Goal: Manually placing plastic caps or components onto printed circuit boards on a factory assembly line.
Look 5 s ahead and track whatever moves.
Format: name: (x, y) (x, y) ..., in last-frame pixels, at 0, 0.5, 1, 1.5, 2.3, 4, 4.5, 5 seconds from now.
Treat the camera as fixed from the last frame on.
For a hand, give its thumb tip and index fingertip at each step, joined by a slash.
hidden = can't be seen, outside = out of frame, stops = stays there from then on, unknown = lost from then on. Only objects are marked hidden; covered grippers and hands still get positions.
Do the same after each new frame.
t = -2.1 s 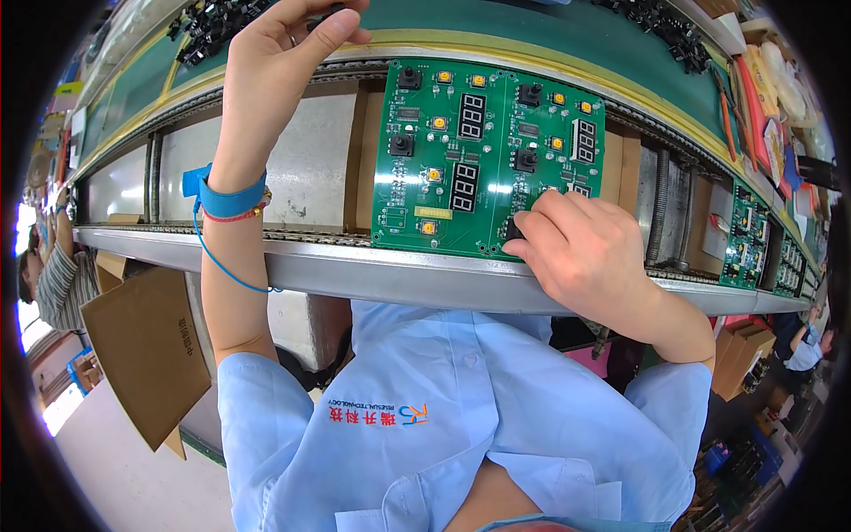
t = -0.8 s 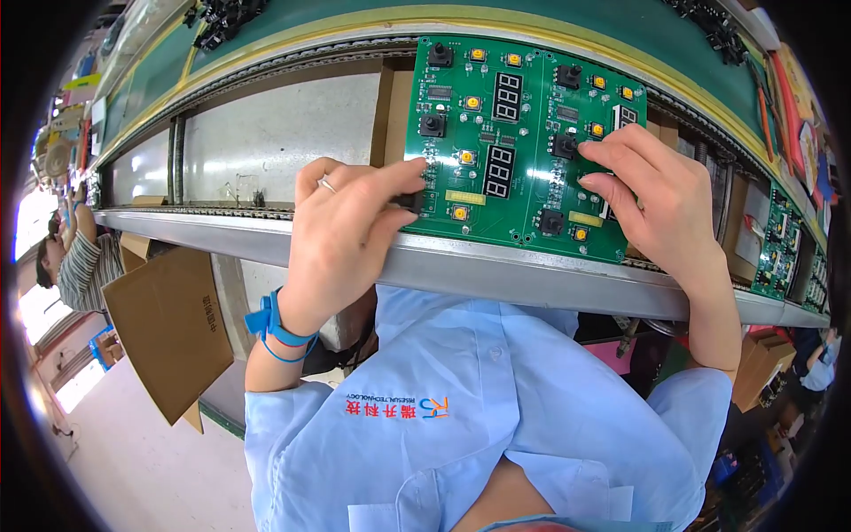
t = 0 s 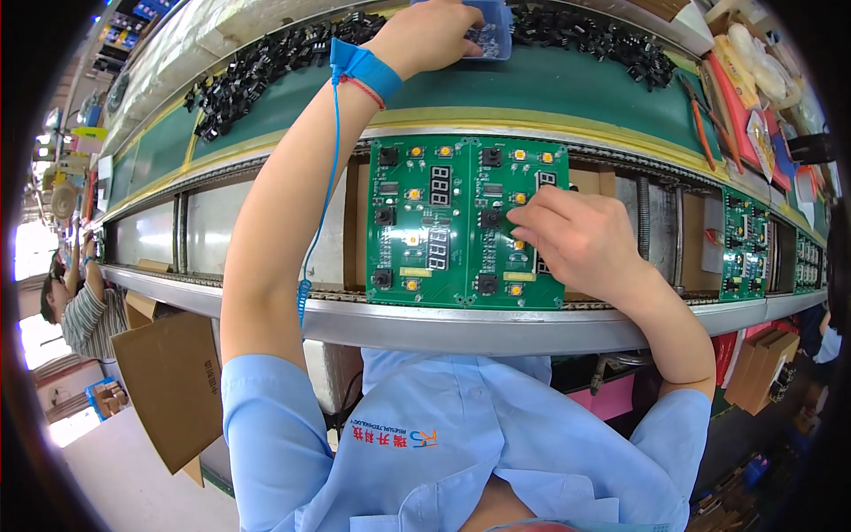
small clear LED: hidden hidden hidden (537, 105) (586, 175) (575, 185) stops
left hand: (467, 44)/(461, 32) (464, 11)/(469, 3) (451, 4)/outside (534, 75)/(537, 70) (504, 130)/(523, 144) (485, 172)/(505, 164) stops
right hand: (527, 234)/(526, 220) (539, 235)/(540, 222) (543, 222)/(546, 210) (564, 191)/(581, 164) (589, 184)/(599, 174) (587, 190)/(585, 164) stops

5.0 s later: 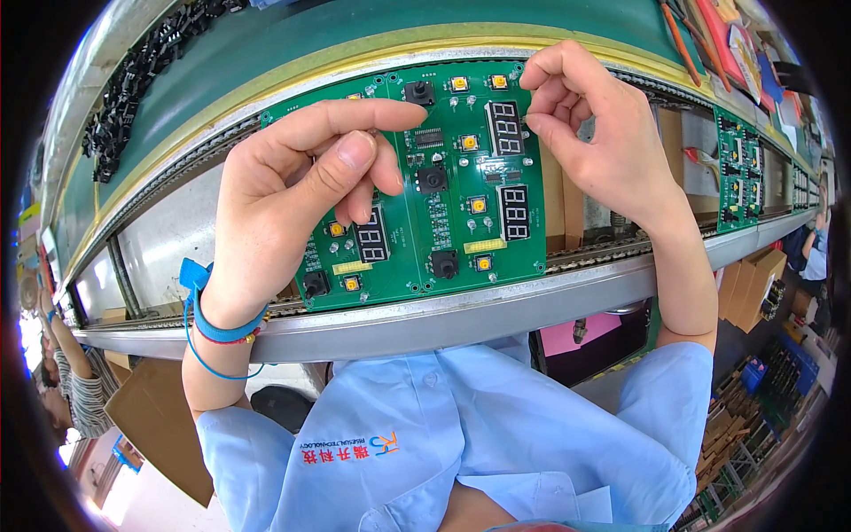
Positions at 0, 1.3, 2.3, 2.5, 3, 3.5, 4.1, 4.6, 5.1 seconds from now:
green circuit board panel with digit displays: (410, 184) (410, 184) (410, 184) (410, 184) (410, 184) (396, 179) (639, 194) (731, 182) (793, 296)
small clear LED: hidden (420, 193) (385, 132) (387, 132) (392, 134) hidden hidden hidden hidden
left hand: (366, 141)/(409, 116) (414, 202)/(424, 97) (263, 155)/(248, 72) (262, 157)/(247, 74) (254, 153)/(236, 76) (216, 109)/(196, 52) (217, 96)/(219, 66) (213, 99)/(218, 75) (293, 105)/(305, 80)
right hand: (539, 119)/(533, 83) (443, 184)/(438, 168) (424, 119)/(424, 118) (427, 120)/(427, 118) (431, 114)/(428, 110) (328, 305)/(320, 298) (516, 227)/(512, 217) (646, 172)/(644, 171) (664, 108)/(665, 99)

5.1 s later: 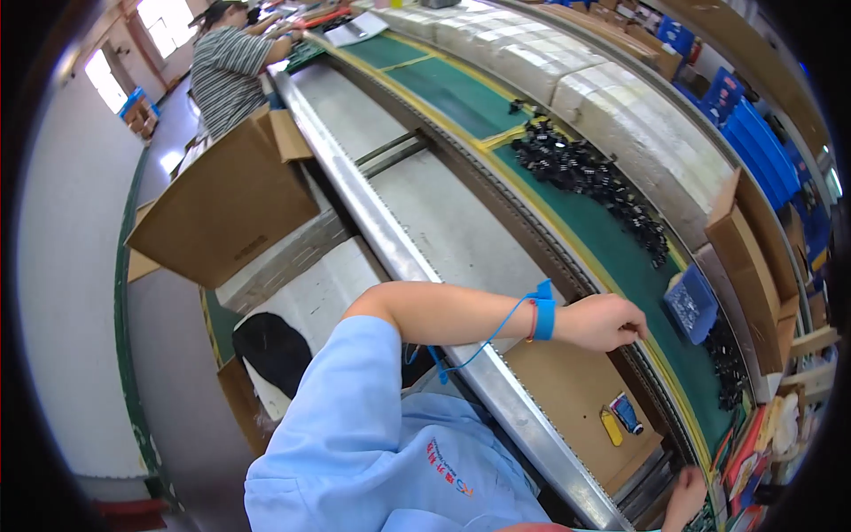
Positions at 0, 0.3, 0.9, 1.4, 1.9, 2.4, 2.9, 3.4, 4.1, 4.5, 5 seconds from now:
left hand: (628, 338)/(637, 335) (606, 396)/(613, 390) (579, 430)/(576, 428) (560, 424)/(569, 422) (568, 422)/(578, 420) (563, 419)/(572, 419) stops
right hand: (683, 470)/(686, 468) (590, 402)/(613, 363) (552, 431)/(581, 378) (552, 424)/(585, 371) (553, 420)/(589, 375) (553, 420)/(585, 365) unknown

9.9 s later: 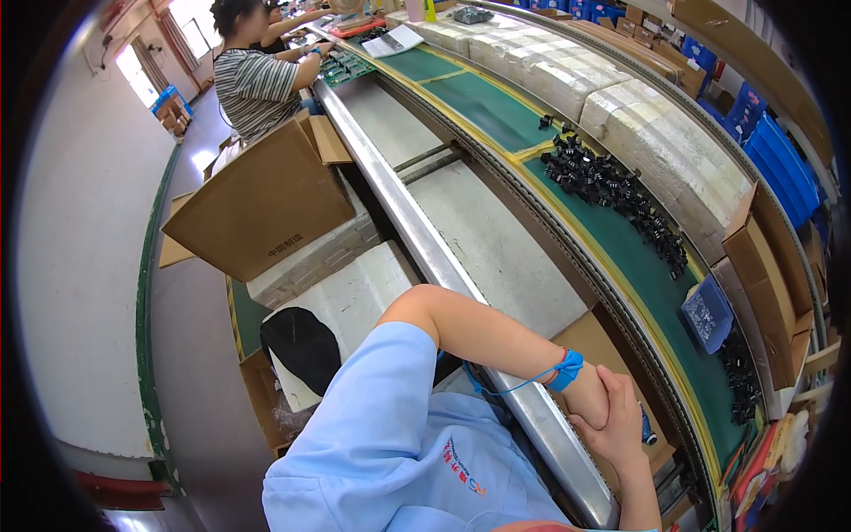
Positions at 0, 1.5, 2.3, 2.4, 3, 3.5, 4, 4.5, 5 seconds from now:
green circuit board panel with digit displays: (350, 69) (350, 69) (417, 158) (426, 160) (482, 225) (582, 361) (624, 420) stops
green circuit board panel with digit displays: (332, 59) (332, 59) (384, 110) (390, 111) (422, 150) (524, 253) (567, 315) stops
small clear LED: hidden hidden hidden hidden hidden hidden hidden (717, 378) (684, 443)
left hand: (585, 428)/(588, 426) (625, 353)/(634, 353) (373, 111)/(348, 108) (379, 110)/(353, 107) (403, 163)/(392, 154) (474, 311)/(485, 274) (587, 377)/(616, 352) (695, 320)/(705, 304) (705, 295)/(712, 288)
right hand: (569, 420)/(601, 368) (671, 386)/(697, 355) (727, 402)/(746, 387) (728, 405)/(746, 390) (737, 376)/(754, 359) (696, 318)/(702, 299) (695, 307)/(696, 306) (719, 383)/(720, 376) (685, 448)/(685, 437)

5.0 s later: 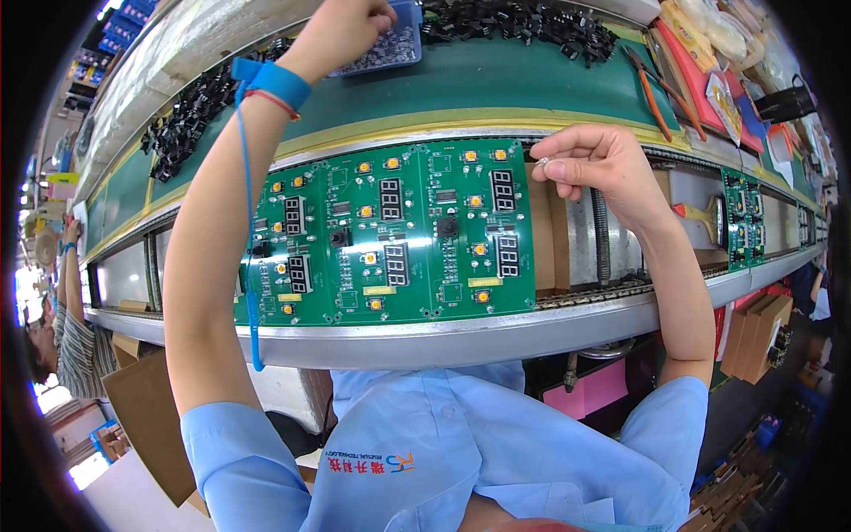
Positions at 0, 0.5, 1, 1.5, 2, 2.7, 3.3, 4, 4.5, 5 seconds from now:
small clear LED: (541, 162) (534, 163) (526, 178) (522, 180) (523, 179) (526, 183) hidden hidden hidden hidden
bunch of small clear LEDs: hidden hidden (454, 200) (441, 186) (441, 183) (451, 198) (473, 209) (370, 209) (342, 209) hidden
small clear LED: hidden hidden hidden hidden hidden hidden (478, 209) (442, 174) (442, 181) (438, 180)
left hand: (381, 23)/(387, 9) (416, 69)/(446, 67) (442, 192)/(470, 184) (425, 178)/(462, 170) (424, 176)/(459, 166) (441, 194)/(468, 181) (462, 204)/(480, 185) (382, 210)/(419, 192) (352, 192)/(381, 187) (344, 178)/(381, 183)
right hand: (548, 167)/(535, 155) (542, 158)/(540, 160) (537, 176)/(538, 171) (532, 177)/(537, 173) (534, 177)/(539, 172) (540, 179)/(543, 176) (518, 193)/(516, 176) (447, 172)/(453, 166) stops

